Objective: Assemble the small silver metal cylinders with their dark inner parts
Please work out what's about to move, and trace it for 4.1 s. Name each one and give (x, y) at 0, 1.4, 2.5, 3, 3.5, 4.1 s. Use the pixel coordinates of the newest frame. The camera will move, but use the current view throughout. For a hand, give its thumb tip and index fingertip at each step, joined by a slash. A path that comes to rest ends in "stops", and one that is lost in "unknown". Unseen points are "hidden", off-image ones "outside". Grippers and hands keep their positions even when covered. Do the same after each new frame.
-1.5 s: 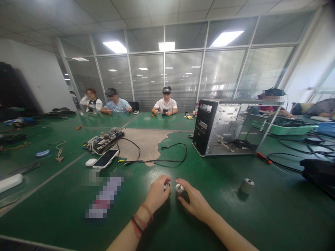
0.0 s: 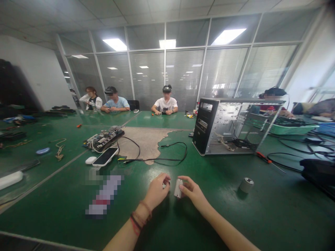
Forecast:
silver metal cylinder: (178, 188) (179, 189) (177, 183) (174, 183) (175, 184) (175, 179)
left hand: (168, 184)/(172, 182) (178, 181)/(180, 184) (177, 179)/(176, 175) (173, 176)/(175, 176) (173, 178)/(175, 177) (177, 185)/(176, 170)
right hand: (180, 187)/(178, 180) (181, 183)/(177, 185) (183, 181)/(180, 182) (185, 179)/(181, 183) (185, 181)/(182, 184) (182, 184)/(182, 182)

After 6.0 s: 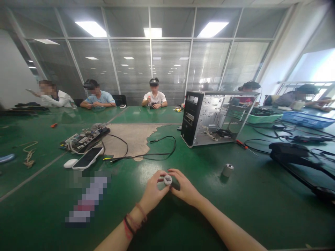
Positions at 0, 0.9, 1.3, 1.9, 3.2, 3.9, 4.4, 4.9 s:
silver metal cylinder: (167, 181) (164, 177) (166, 178) (168, 182) (168, 183) (168, 184) (197, 172) (246, 187)
left hand: (170, 186)/(170, 177) (161, 173)/(164, 175) (166, 177)/(165, 173) (169, 187)/(173, 179) (168, 191)/(169, 176) (158, 174)/(160, 176) (157, 175)/(160, 181) (157, 173)/(157, 181)
right hand: (172, 189)/(167, 176) (173, 184)/(168, 181) (176, 179)/(171, 177) (172, 181)/(168, 179) (181, 180)/(178, 180) (168, 192)/(165, 176) (196, 177)/(197, 168) (240, 187)/(246, 184)

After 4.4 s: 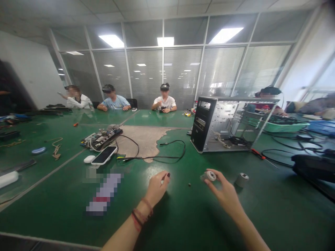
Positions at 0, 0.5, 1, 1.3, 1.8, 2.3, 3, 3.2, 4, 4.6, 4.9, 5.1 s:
silver metal cylinder: (209, 177) (263, 200) (260, 200) (260, 200) (260, 200) (260, 200) (260, 200) (260, 200) (262, 200) (259, 194) (213, 169) (184, 171)
small dark inner part: (189, 185) (189, 185) (189, 185) (209, 182) (248, 177) (265, 193) hidden hidden hidden hidden hidden hidden
right hand: (208, 182)/(209, 173) (257, 199)/(263, 196) (211, 181)/(211, 177) (191, 186)/(190, 185) (249, 183)/(250, 180) (267, 196)/(268, 195) (262, 197)/(264, 197) (262, 197)/(264, 197) (255, 201)/(267, 192) (255, 197)/(259, 189) (214, 174)/(214, 162) (186, 177)/(183, 166)

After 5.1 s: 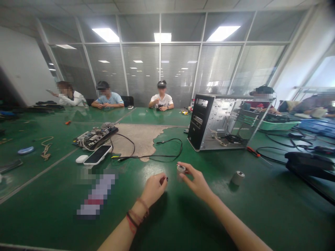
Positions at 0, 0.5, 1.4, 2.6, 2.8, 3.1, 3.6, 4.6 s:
silver metal cylinder: (181, 171) (176, 184) (175, 179) (175, 181) stops
left hand: (166, 180)/(167, 184) (173, 179)/(173, 176) (174, 180)/(173, 173) (173, 178)/(173, 175) (173, 179)/(173, 175) (176, 183)/(174, 173) (178, 190)/(174, 173) (175, 188)/(178, 180)
right hand: (183, 176)/(179, 165) (177, 182)/(174, 173) (180, 177)/(175, 171) (179, 177)/(175, 176) (179, 178)/(174, 176) (180, 179)/(174, 172) (179, 183)/(174, 173) (179, 188)/(176, 172)

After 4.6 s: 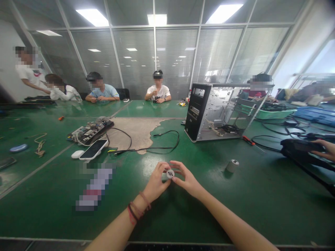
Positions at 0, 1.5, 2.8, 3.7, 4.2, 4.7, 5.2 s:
left hand: (170, 179)/(173, 171) (168, 182)/(170, 169) (159, 165)/(153, 177) (159, 167)/(157, 175) (159, 167)/(158, 175) (159, 168)/(158, 175) (160, 170)/(160, 177)
right hand: (173, 178)/(172, 163) (170, 182)/(169, 173) (177, 178)/(176, 172) (175, 180)/(173, 172) (177, 174)/(174, 175) (182, 174)/(180, 174) (182, 175)/(179, 175)

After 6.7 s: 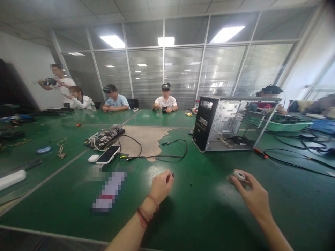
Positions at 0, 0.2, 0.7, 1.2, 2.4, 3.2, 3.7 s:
silver metal cylinder: (238, 176) (260, 194) (257, 198) stops
right hand: (233, 180)/(237, 172) (253, 191)/(259, 189) (229, 182)/(232, 174) (193, 185)/(190, 186) (264, 195)/(259, 186) (244, 179)/(239, 172) unknown

